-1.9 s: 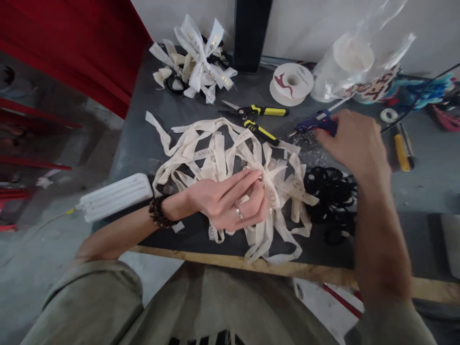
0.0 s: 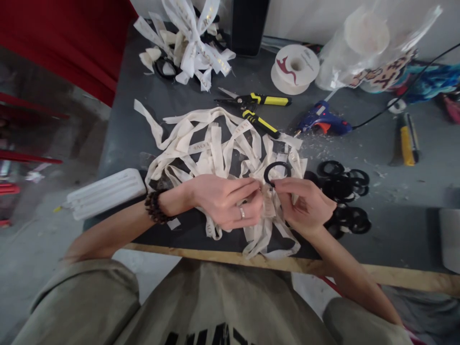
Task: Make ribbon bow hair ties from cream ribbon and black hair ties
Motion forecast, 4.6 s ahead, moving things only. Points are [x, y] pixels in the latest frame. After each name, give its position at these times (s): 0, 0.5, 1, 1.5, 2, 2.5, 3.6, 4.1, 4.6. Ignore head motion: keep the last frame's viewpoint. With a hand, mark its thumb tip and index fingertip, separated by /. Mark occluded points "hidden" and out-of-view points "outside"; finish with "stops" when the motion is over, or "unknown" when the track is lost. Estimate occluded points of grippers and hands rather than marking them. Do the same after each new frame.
cream ribbon bow: [267, 195] [268, 195] [268, 197] [269, 198] [270, 198] [270, 200] [275, 186] [272, 187] [275, 184]
black hair tie: [277, 173] [276, 175] [275, 177] [274, 178] [275, 180] [272, 179] [265, 175] [267, 173] [274, 173]
left hand: [255, 212]/[257, 202] [256, 213]/[258, 201] [257, 210]/[258, 201] [255, 219]/[258, 203] [258, 225]/[261, 205] [254, 224]/[259, 220] [267, 186]/[267, 167] [265, 189]/[270, 157] [266, 180]/[264, 163]
right hand: [282, 188]/[273, 189] [280, 188]/[276, 190] [279, 192]/[274, 197] [275, 196]/[275, 199] [270, 201]/[278, 203] [269, 198]/[280, 204] [264, 192]/[281, 184] [260, 197]/[274, 170] [266, 191]/[282, 168]

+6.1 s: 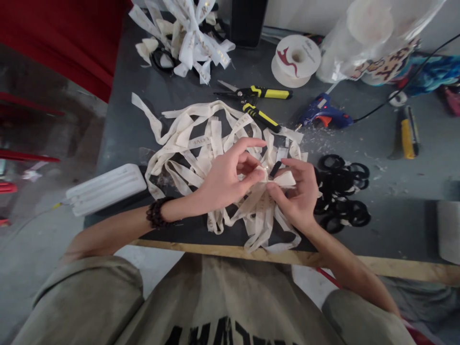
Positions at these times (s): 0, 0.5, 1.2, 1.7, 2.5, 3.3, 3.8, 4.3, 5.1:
cream ribbon bow: [275, 178] [274, 178] [275, 177] [274, 179] [273, 181] [272, 182] [272, 181] [273, 178] [269, 167]
left hand: [264, 174]/[268, 147] [263, 177]/[268, 144] [268, 159]/[265, 144] [268, 179]/[270, 157] [270, 180]/[270, 166] [267, 180]/[268, 172] [267, 177]/[268, 171] [266, 164]/[268, 163] [267, 160]/[255, 141]
right hand: [265, 185]/[282, 162] [266, 185]/[283, 161] [268, 183]/[283, 161] [267, 186]/[283, 161] [266, 189]/[303, 159] [262, 191]/[300, 168] [263, 188]/[299, 168] [266, 201]/[298, 158] [271, 180]/[275, 173]

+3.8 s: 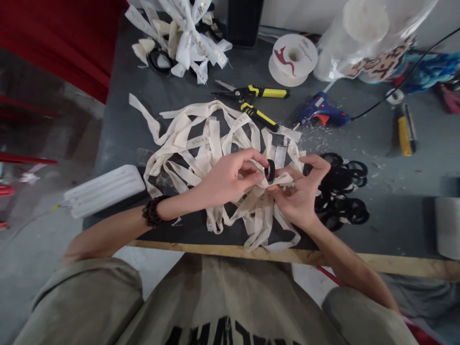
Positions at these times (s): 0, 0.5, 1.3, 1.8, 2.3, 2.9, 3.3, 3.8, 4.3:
cream ribbon bow: [271, 180] [272, 177] [267, 166] [264, 170] [263, 176] [266, 176] [265, 175] [264, 166] [266, 164]
black hair tie: [270, 171] [268, 167] hidden hidden hidden hidden hidden hidden [254, 163]
left hand: [266, 176]/[267, 170] [264, 163]/[266, 162] [265, 159]/[253, 140] [269, 182]/[268, 158] [266, 192]/[270, 163] [267, 185]/[265, 176] [264, 180]/[259, 178] [269, 176]/[266, 159] [250, 131]/[258, 142]
right hand: [262, 187]/[297, 166] [265, 199]/[296, 156] [270, 179]/[274, 172] [271, 177]/[282, 163] [269, 181]/[269, 179] [276, 179]/[278, 183] [276, 180]/[280, 185] [271, 177]/[268, 166] [271, 172]/[268, 173]

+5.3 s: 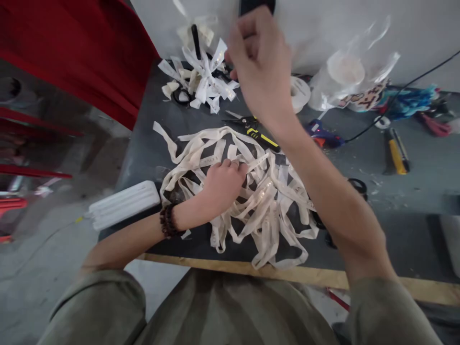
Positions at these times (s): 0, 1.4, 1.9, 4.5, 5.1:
cream ribbon strip: [255, 164] [267, 140] [253, 176] hidden hidden
white ribbon strip: hidden hidden hidden [282, 166] [280, 98]
left hand: [231, 175]/[238, 172] [240, 140]/[249, 134] [214, 176]/[222, 174] [290, 257]/[307, 216] [214, 125]/[209, 136]
right hand: [229, 29]/[224, 54] [296, 133]/[293, 147] [290, 169]/[287, 176] [302, 148]/[308, 150] [290, 144]/[294, 122]

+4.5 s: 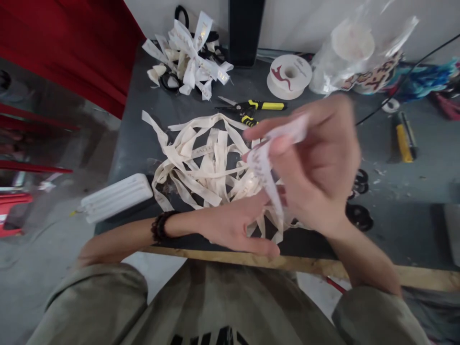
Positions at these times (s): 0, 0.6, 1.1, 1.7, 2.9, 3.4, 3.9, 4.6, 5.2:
white ribbon strip: [267, 153] [271, 76] [256, 167] [256, 170] [258, 165] [216, 141] [256, 165] [270, 217] [263, 213]
yellow and black scissors: [249, 110] [249, 110] [249, 110] [248, 111] [244, 136] [221, 117] [246, 154] [304, 159] [304, 165]
left hand: [281, 249]/[301, 207] [197, 110]/[194, 123] [250, 165]/[254, 139] [255, 174]/[249, 182] [254, 167]/[253, 174] [238, 149]/[233, 152] [261, 168]/[258, 176] [261, 211]/[259, 219] [259, 209]/[251, 219]
right hand: [289, 130]/[297, 134] [284, 130]/[289, 106] [253, 172]/[257, 161] [265, 138]/[262, 125] [292, 111]/[289, 100] [274, 138]/[268, 113] [232, 198]/[251, 138] [283, 192]/[286, 165] [280, 188]/[284, 171]

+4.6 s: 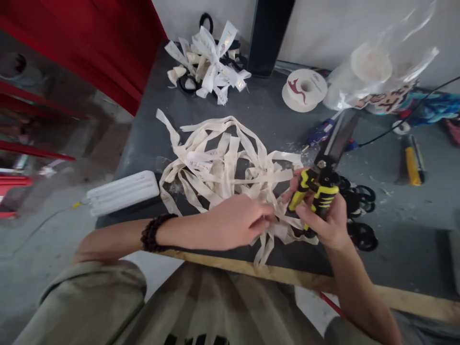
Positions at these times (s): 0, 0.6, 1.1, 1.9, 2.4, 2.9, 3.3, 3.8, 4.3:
white ribbon strip: [277, 228] [272, 224] [233, 153] [253, 162] [253, 165] [253, 169] [253, 163] [253, 163] [255, 169]
yellow and black scissors: [322, 175] [319, 180] [293, 189] [277, 197] [274, 200] [270, 199] stops
left hand: [268, 221]/[265, 229] [268, 219]/[259, 229] [253, 143]/[250, 152] [259, 162]/[248, 171] [261, 168]/[254, 170] [271, 169]/[262, 176] [268, 161]/[260, 169] [267, 159]/[258, 168] [269, 171]/[263, 175]
right hand: [293, 205]/[297, 178] [289, 199]/[294, 183] [272, 217]/[275, 193] [263, 222]/[262, 198] [261, 226]/[260, 199] [259, 227]/[258, 200] stops

